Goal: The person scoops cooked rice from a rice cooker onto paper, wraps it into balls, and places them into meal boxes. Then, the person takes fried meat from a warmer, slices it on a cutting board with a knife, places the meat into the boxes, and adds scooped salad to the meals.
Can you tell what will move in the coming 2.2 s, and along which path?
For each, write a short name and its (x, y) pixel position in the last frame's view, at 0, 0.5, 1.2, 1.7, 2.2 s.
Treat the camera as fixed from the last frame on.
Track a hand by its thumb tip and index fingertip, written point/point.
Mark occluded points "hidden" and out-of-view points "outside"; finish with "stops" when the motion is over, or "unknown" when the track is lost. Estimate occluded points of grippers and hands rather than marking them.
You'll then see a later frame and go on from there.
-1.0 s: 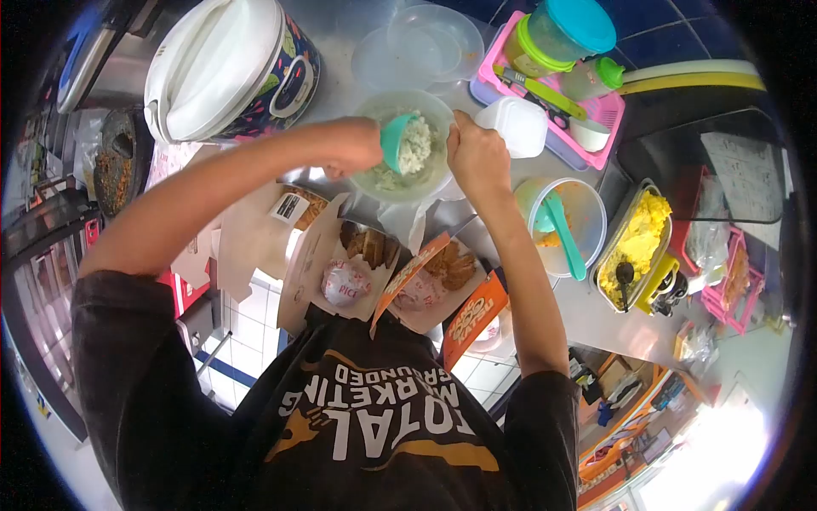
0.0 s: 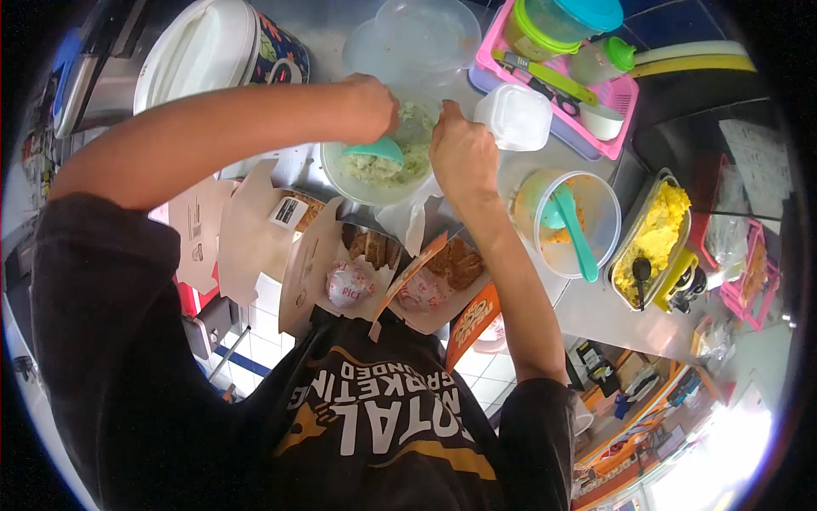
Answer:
teal plastic scoop: (378, 153) (398, 156) (380, 169) (354, 126) (417, 212)
clear round tub of salad: (382, 149) (380, 150) (371, 159) (370, 132) (370, 132)
small clear plastic bag: (408, 217) (408, 217) (408, 217) (408, 217) (452, 179)
left hand: (360, 129)/(361, 127) (367, 141)/(352, 139) (354, 136)/(353, 128) (291, 155)/(292, 157) (373, 244)/(378, 242)
right hand: (441, 121)/(446, 111) (442, 126)/(443, 112) (431, 121)/(434, 109) (446, 176)/(445, 158) (472, 184)/(483, 181)

